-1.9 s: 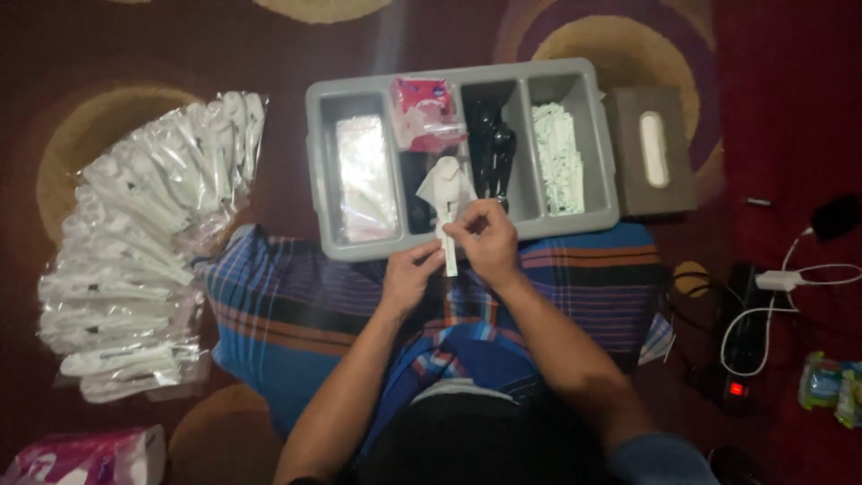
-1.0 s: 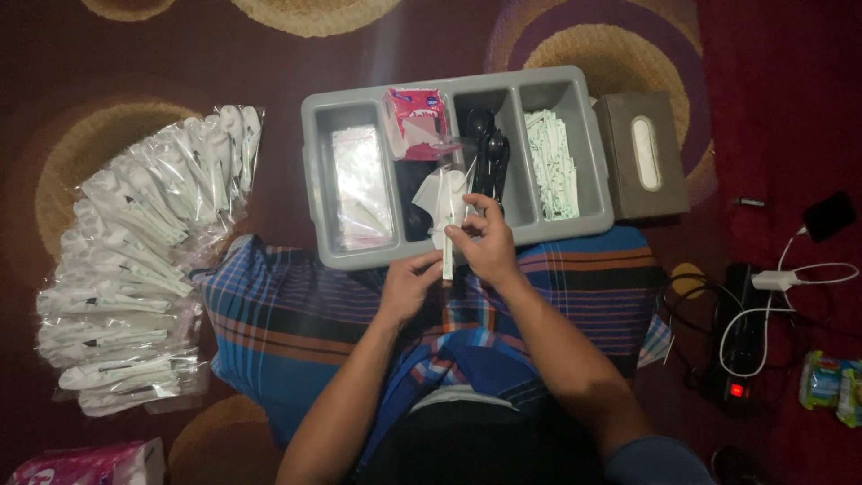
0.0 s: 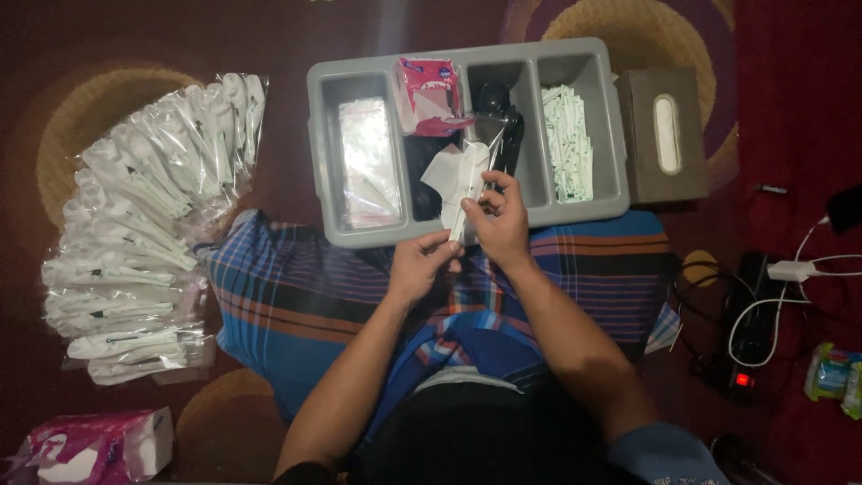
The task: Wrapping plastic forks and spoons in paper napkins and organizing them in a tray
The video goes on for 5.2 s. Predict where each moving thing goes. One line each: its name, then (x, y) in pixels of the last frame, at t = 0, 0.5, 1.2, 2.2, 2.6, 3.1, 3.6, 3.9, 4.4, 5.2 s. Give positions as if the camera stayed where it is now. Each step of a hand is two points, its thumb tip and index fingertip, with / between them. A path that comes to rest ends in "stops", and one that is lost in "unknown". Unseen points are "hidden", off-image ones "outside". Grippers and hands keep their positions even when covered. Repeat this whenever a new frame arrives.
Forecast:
white cutlery set in clear plastic sleeve: (469, 183) (460, 182) (442, 170) (460, 175) (463, 178) (469, 174) (469, 172) (467, 169) stops
left hand: (456, 246)/(453, 233) (453, 243)/(450, 229) (443, 230)/(438, 218) (451, 236)/(444, 224) (452, 235)/(444, 223) (453, 237)/(445, 224) (456, 241)/(446, 222) (457, 239)/(446, 223) (453, 233)/(443, 222) (449, 231)/(438, 222)
right hand: (464, 203)/(486, 177) (466, 202)/(469, 187) (451, 215)/(447, 204) (455, 208)/(459, 198) (452, 216)/(458, 199) (452, 216)/(460, 200) (456, 212)/(463, 193) (455, 215)/(464, 204) (448, 223)/(456, 209) (449, 217)/(452, 214)

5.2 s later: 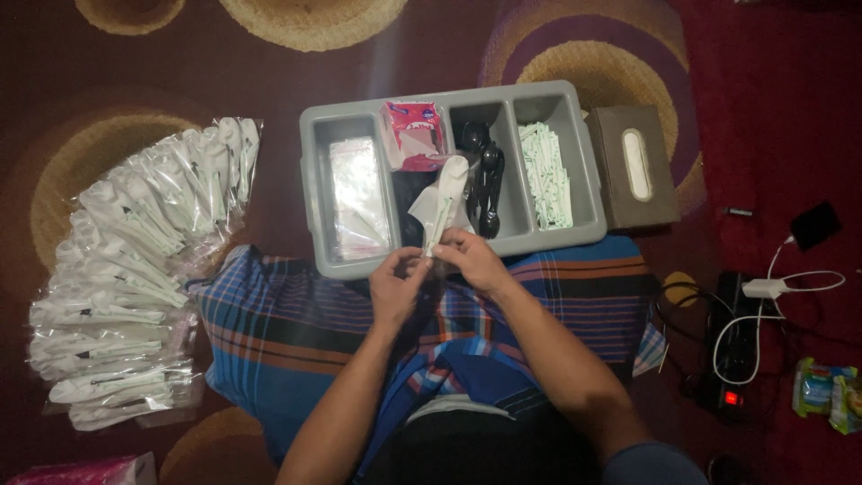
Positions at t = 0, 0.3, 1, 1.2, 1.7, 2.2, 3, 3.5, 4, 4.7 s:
white cutlery set in clear plastic sleeve: (447, 199) (445, 199) (441, 196) (447, 193) (455, 187) (427, 200) (412, 206) stops
right hand: (433, 250)/(436, 246) (426, 253)/(432, 255) (431, 251)/(435, 253) (434, 245)/(437, 248) (442, 237)/(448, 241) (431, 259)/(432, 252) (424, 274)/(426, 259) (426, 269)/(429, 255) (426, 270)/(429, 251) (430, 260)/(428, 246)

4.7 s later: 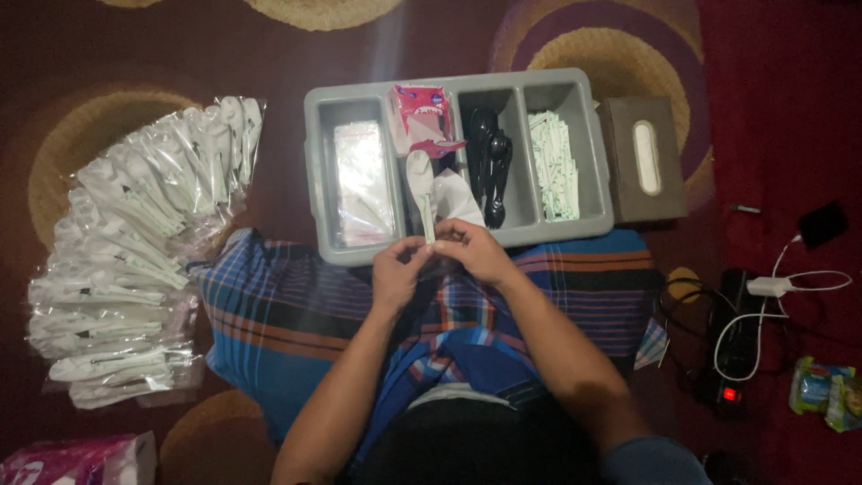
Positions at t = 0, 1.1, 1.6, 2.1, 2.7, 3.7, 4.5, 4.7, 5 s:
white cutlery set in clear plastic sleeve: (423, 193) (433, 194) (412, 189) (413, 189) (415, 189) (414, 189) (338, 178) (186, 227) (47, 352)
left hand: (433, 250)/(426, 245) (439, 255)/(431, 242) (425, 248)/(418, 236) (425, 248)/(419, 236) (426, 248)/(419, 236) (425, 248)/(419, 236) (368, 240)/(357, 227) (244, 266)/(234, 261) (132, 361)/(118, 358)
right hand: (435, 248)/(433, 234) (438, 241)/(441, 233) (449, 236)/(456, 219) (458, 231)/(452, 221) (457, 237)/(457, 220) (454, 234)/(453, 221) (462, 236)/(463, 228) (466, 239)/(468, 231) (465, 244)/(465, 239)

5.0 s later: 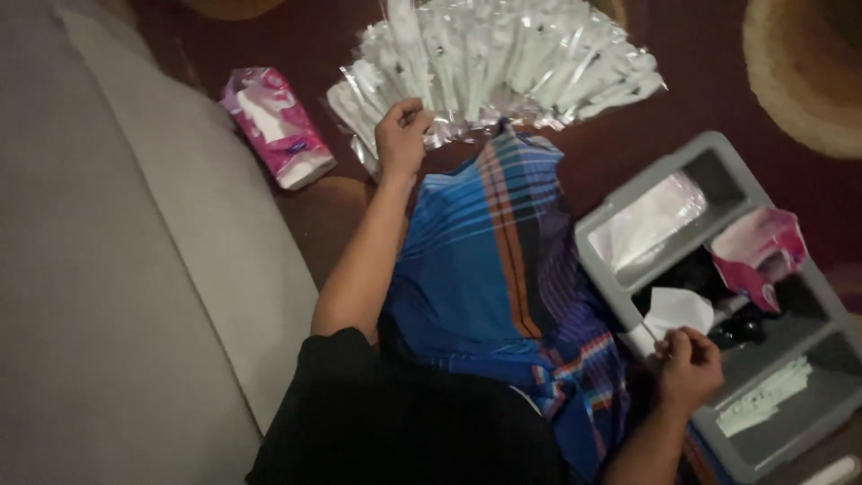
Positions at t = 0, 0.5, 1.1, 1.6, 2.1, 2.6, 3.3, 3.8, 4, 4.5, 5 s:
white cutlery set in clear plastic sleeve: (408, 51) (363, 85) hidden hidden hidden hidden hidden hidden hidden hidden hidden
left hand: (427, 116)/(422, 103) (409, 116)/(388, 102) (610, 213)/(609, 192) (683, 311)/(700, 298) (667, 294)/(675, 287) (671, 301)/(673, 297) (674, 302)/(675, 299) (672, 301)/(675, 299) (672, 301)/(675, 298) (666, 301)/(666, 296) (666, 299)/(667, 296)
right hand: (683, 335)/(687, 332) (676, 336)/(679, 332) (719, 353)/(730, 352) (815, 424)/(836, 422) (794, 417)/(805, 416) (773, 403)/(781, 408) (751, 395)/(777, 406) (753, 399)/(776, 411) (753, 398)/(780, 412) (756, 380)/(781, 377) (728, 343)/(745, 345)

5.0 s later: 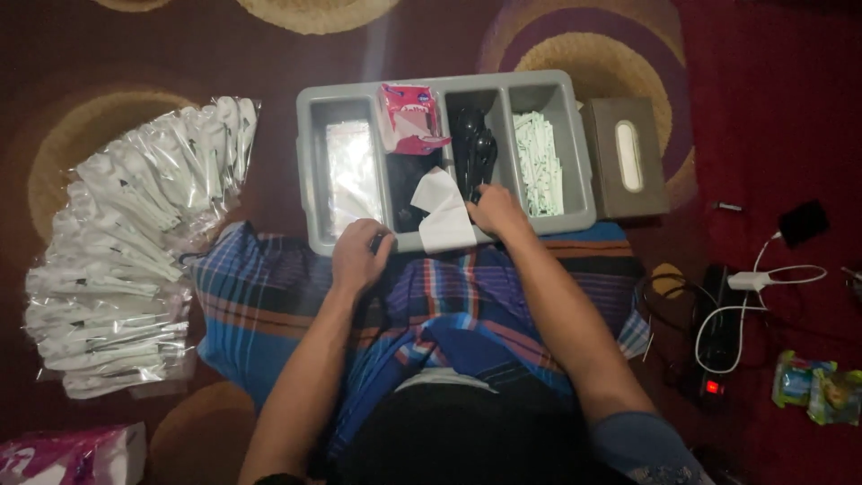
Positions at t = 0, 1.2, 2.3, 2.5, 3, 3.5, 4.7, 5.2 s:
black plastic fork: hidden hidden (488, 174) (481, 187) (473, 195) (438, 217) stops
black plastic utensil: hidden hidden (488, 174) (481, 187) (473, 195) (438, 217) stops
left hand: (389, 239)/(388, 237) (389, 237)/(387, 235) (389, 238)/(387, 238) (389, 239)/(388, 237) (402, 240)/(402, 236) (440, 262)/(437, 251) (430, 269)/(426, 257) (432, 266)/(429, 259)
right hand: (467, 205)/(480, 192) (471, 207)/(476, 197) (474, 188)/(495, 168) (473, 187)/(472, 179) (482, 205)/(464, 183) (437, 234)/(429, 223) (433, 240)/(440, 235) (433, 240)/(439, 235)

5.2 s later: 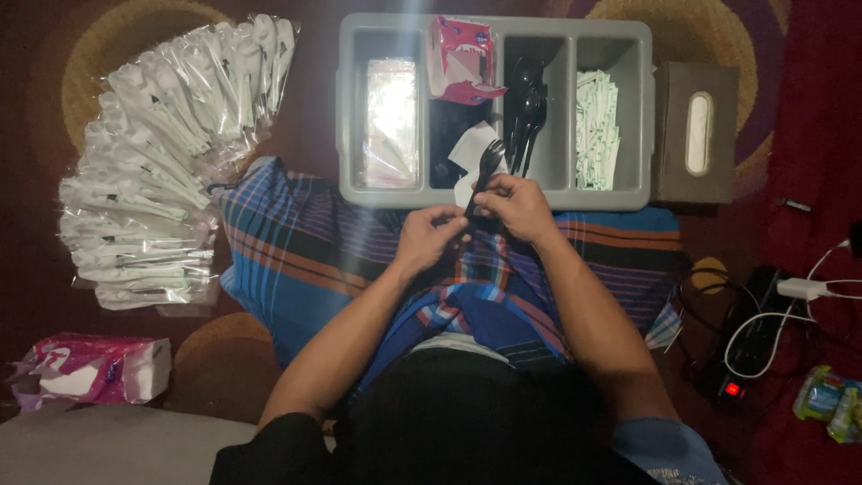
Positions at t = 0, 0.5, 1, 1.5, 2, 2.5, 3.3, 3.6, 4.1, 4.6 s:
white paper napkin: (471, 158) (471, 158) (471, 158) (471, 158) (483, 171) (539, 164) (543, 151) (508, 160) (476, 170) (489, 169)
black plastic fork: (482, 178) (483, 178) (466, 166) (460, 164) (435, 160) (434, 159) (440, 155) (454, 160) (483, 171) (495, 174)
black plastic utensil: (483, 179) (493, 178) (522, 156) (528, 136) hidden hidden hidden hidden hidden hidden
left hand: (470, 226)/(467, 218) (463, 219)/(463, 213) (452, 207)/(452, 201) (443, 206)/(443, 189) (432, 201)/(441, 194) (434, 205)/(442, 193) (436, 203)/(444, 187) (451, 208)/(451, 190) (466, 216)/(455, 209) (430, 188)/(440, 187)
right hand: (473, 199)/(481, 193) (477, 194)/(483, 193) (514, 157)/(516, 158) (528, 145)/(541, 130) (499, 184)/(514, 175) (558, 153)/(551, 144) (550, 157)/(554, 142) (517, 164)/(518, 153) (498, 176)/(502, 160) (492, 181)/(507, 152)

